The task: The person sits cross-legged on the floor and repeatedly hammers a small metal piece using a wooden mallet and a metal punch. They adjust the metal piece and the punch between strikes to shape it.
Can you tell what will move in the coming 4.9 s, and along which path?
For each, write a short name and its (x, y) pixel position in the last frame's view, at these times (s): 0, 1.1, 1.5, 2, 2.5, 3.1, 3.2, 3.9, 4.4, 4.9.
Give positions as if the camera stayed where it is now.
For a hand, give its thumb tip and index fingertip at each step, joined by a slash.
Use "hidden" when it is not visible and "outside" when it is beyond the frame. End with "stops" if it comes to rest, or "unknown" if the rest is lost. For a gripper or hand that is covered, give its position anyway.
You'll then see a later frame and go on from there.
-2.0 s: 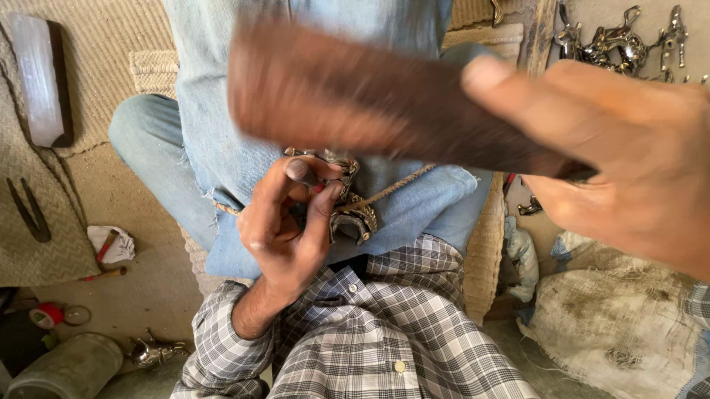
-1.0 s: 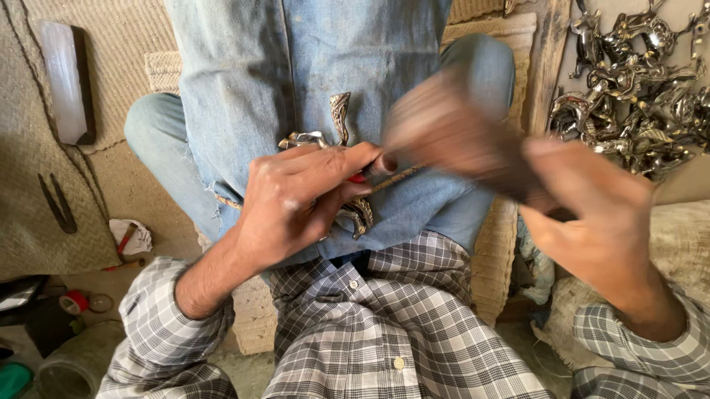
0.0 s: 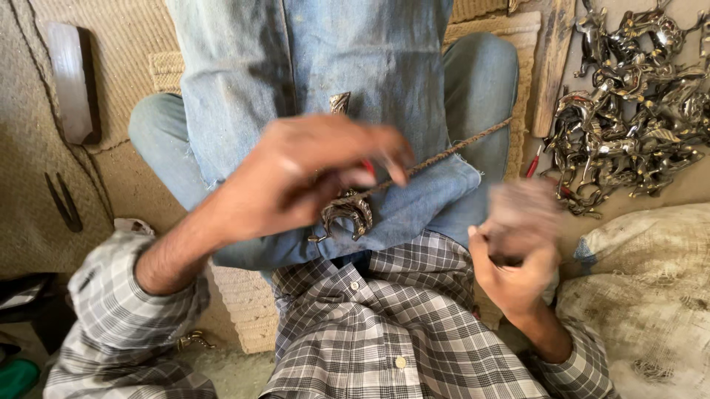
dark wooden mallet: (519, 219) (536, 107) (450, 64) (423, 86) (475, 86) (579, 129) (637, 138) (553, 77) (457, 59) (412, 63)
metal punch with red band: (368, 167) (324, 131) (323, 131) (335, 118) (347, 103) (390, 128) (391, 131) (361, 120) (319, 121) (302, 140)
left hand: (357, 166)/(403, 151) (348, 140)/(298, 105) (341, 141)/(301, 101) (338, 144)/(319, 135) (355, 126)/(351, 65) (373, 137)/(433, 91) (372, 141)/(434, 95) (356, 137)/(380, 80) (328, 129)/(315, 80) (320, 139)/(295, 121)
right hand: (477, 231)/(519, 213) (500, 177)/(543, 144) (518, 124)/(560, 13) (562, 119)/(482, 52) (550, 147)/(539, 61) (531, 183)/(584, 138) (543, 185)/(636, 138) (523, 157)/(551, 94) (541, 134)/(515, 43) (531, 99)/(457, 27)

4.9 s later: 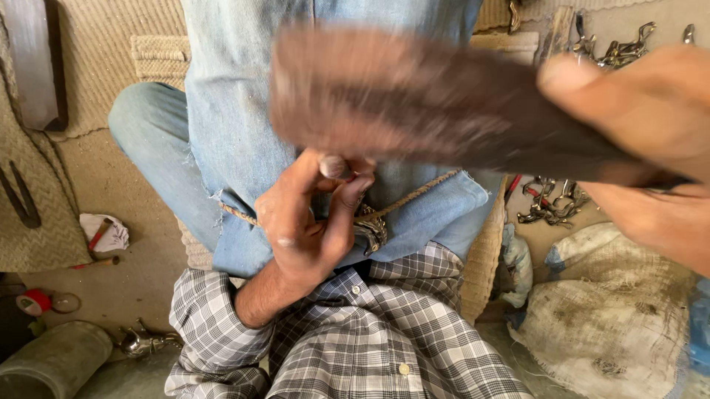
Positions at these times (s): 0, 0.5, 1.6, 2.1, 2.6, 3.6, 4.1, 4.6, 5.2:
dark wooden mallet: (466, 111) (440, 142) (468, 64) (502, 100) (585, 152) (525, 148) (602, 213) (633, 338) (627, 355)
metal punch with red band: (344, 175) hidden (339, 138) (360, 130) (402, 150) (370, 137) (387, 199) (388, 209) (384, 224)
left hand: (360, 173)/(341, 157) (348, 190)/(309, 176) (357, 149)/(324, 104) (378, 149)/(368, 76) (395, 175)/(434, 114) (381, 151)/(400, 105) (379, 203)/(415, 179) (370, 206)/(406, 196) (356, 214)/(401, 221)
right hand: (574, 154)/(529, 95) (568, 160)/(492, 126) (559, 93)/(490, 13) (587, 155)/(551, 61) (564, 197)/(642, 151) (518, 235)/(578, 136) (496, 275)/(527, 248) (558, 294)/(706, 326) (553, 281)/(661, 350)

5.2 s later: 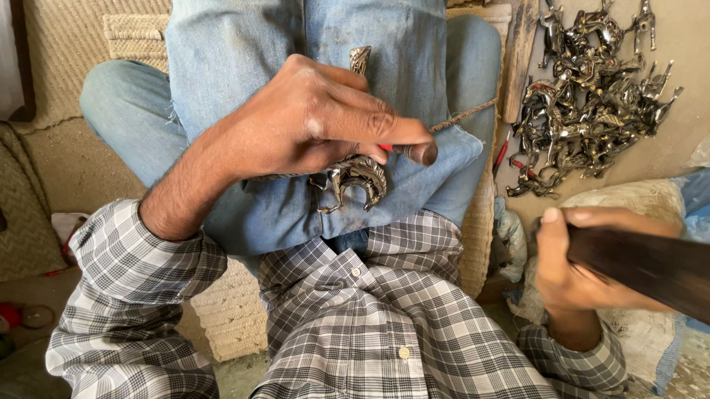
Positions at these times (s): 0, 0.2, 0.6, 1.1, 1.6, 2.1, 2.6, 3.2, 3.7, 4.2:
dark wooden mallet: (643, 264) (557, 214) (490, 189) (632, 230) (503, 162) (437, 122) (437, 103) (437, 89) (460, 93) (599, 106)
metal punch with red band: (394, 149) (407, 163) (404, 161) (406, 139) (383, 96) (320, 78) (353, 57) (245, 152) (186, 110) (295, 135)
shiny metal horse figurine: (352, 150) (352, 150) (352, 150) (352, 150) (352, 150) (348, 136) (347, 137) (362, 138) stops
thin twisted rope: (438, 127) (438, 127) (438, 127) (438, 127) (438, 127) (438, 127) (438, 127) (357, 149) (352, 123) (382, 136)
left hand: (363, 149)/(413, 134) (368, 151)/(436, 137) (379, 148)/(449, 143) (375, 142)/(446, 120) (375, 103)/(424, 60) (269, 117)/(307, 58) (296, 83)/(343, 30) (239, 168)/(242, 134) (190, 116)/(188, 93) (312, 144)/(273, 111)
right hand: (560, 214)/(679, 243) (527, 200)/(568, 202) (506, 203)/(539, 214) (541, 201)/(673, 214) (487, 197)/(540, 170) (387, 202)/(422, 156) (384, 183)/(420, 121) (393, 170)/(417, 121) (423, 165)/(436, 93) (476, 138)/(519, 116)

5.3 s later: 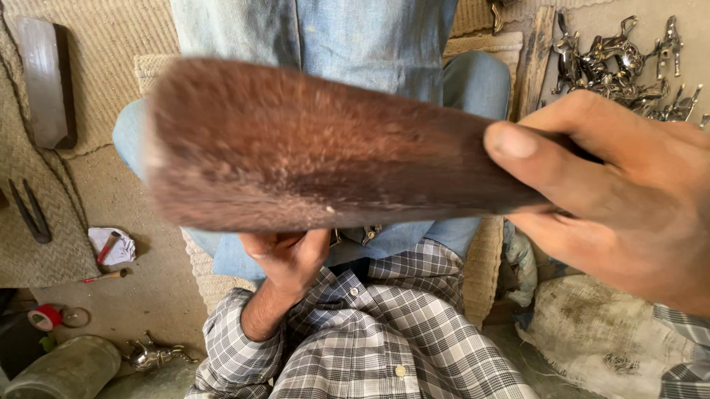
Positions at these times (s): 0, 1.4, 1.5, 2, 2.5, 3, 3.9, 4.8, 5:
dark wooden mallet: (355, 155) (463, 134) (483, 112) (586, 96) (576, 102) (516, 125) (493, 222) (497, 236) (527, 258)
metal punch with red band: hidden (375, 170) (378, 168) (385, 170) (389, 170) (398, 174) (411, 214) (421, 226) (421, 232)
left hand: (323, 207)/(271, 193) (373, 186)/(382, 135) (377, 184)/(389, 132) (387, 186)/(398, 136) (390, 189)/(406, 132) (391, 188)/(417, 137) (364, 222)/(445, 200) (406, 233)/(461, 217) (401, 242)/(460, 225)
right hand: (506, 198)/(471, 133) (519, 182)/(509, 108) (525, 180)/(518, 104) (540, 165)/(596, 69) (529, 176)/(579, 98) (512, 196)/(532, 131) (496, 236)/(535, 221) (479, 252)/(529, 245) (483, 256)/(528, 255)

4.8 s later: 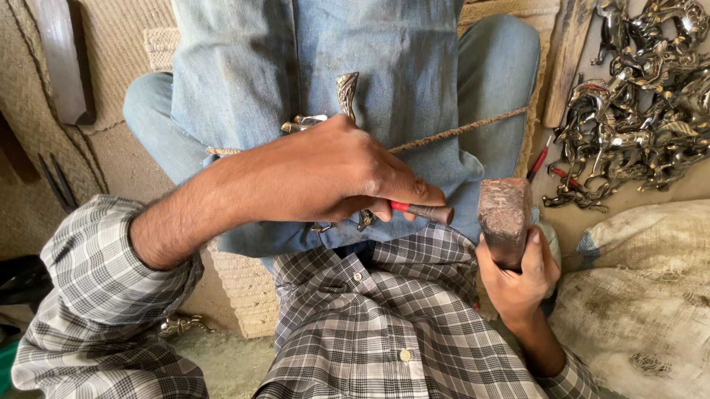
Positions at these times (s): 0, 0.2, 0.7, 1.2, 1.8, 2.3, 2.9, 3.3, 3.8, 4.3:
dark wooden mallet: (505, 222) (535, 247) (481, 231) (503, 199) (566, 105) (494, 107) (634, 154) (541, 194) (474, 239) (477, 245)
metal punch with red band: (407, 207) (407, 214) (402, 212) (349, 152) (328, 160) (356, 161) (379, 188) (391, 202) (398, 221) (403, 226)
left hand: (392, 215)/(450, 198) (386, 224)/(449, 208) (375, 214)/(440, 209) (358, 164)/(356, 117) (346, 173)/(312, 130) (364, 173)/(360, 135) (361, 195)/(395, 163) (349, 203)/(415, 186) (376, 219)/(429, 220) (382, 205)/(438, 218)
right hand: (485, 238)/(537, 232) (488, 242)/(536, 243) (483, 240)/(500, 238) (489, 224)/(536, 206) (527, 173)/(593, 103) (540, 183)/(522, 105) (548, 208)/(620, 161) (511, 225)/(549, 204) (472, 236)/(499, 237) (465, 237)/(502, 239)

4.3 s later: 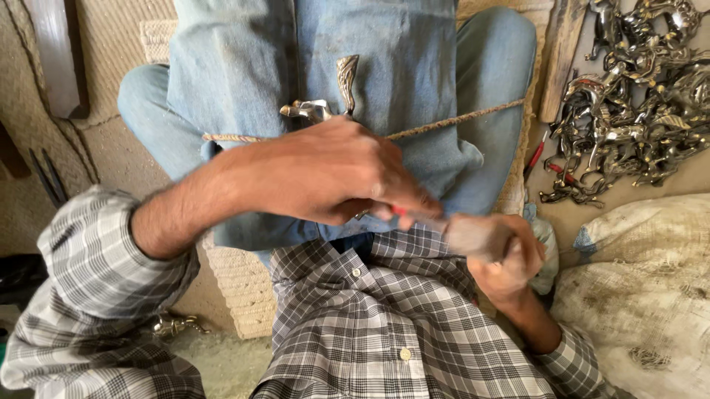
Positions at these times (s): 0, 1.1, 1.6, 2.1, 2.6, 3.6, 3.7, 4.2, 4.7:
dark wooden mallet: (479, 238) (616, 255) (592, 203) (538, 167) (586, 194) (497, 141) (498, 135) (607, 74) (503, 65)
metal punch with red band: (406, 213) (406, 189) (402, 181) (379, 161) (390, 190) (319, 140) (324, 141) stops
left hand: (384, 193)/(443, 204) (355, 185)/(444, 171) (355, 189)/(433, 161) (382, 178)/(387, 141) (375, 192)/(403, 179) (331, 149)/(317, 99) (331, 150)/(322, 94) (334, 153)/(337, 99) (336, 156)/(334, 102)
right hand: (467, 231)/(505, 231) (522, 233)/(651, 233) (496, 226)/(538, 206) (529, 211)/(589, 189) (527, 221)/(558, 202) (507, 184)/(549, 144) (510, 181)/(553, 139) (530, 161)/(593, 81) (518, 156)/(513, 65)

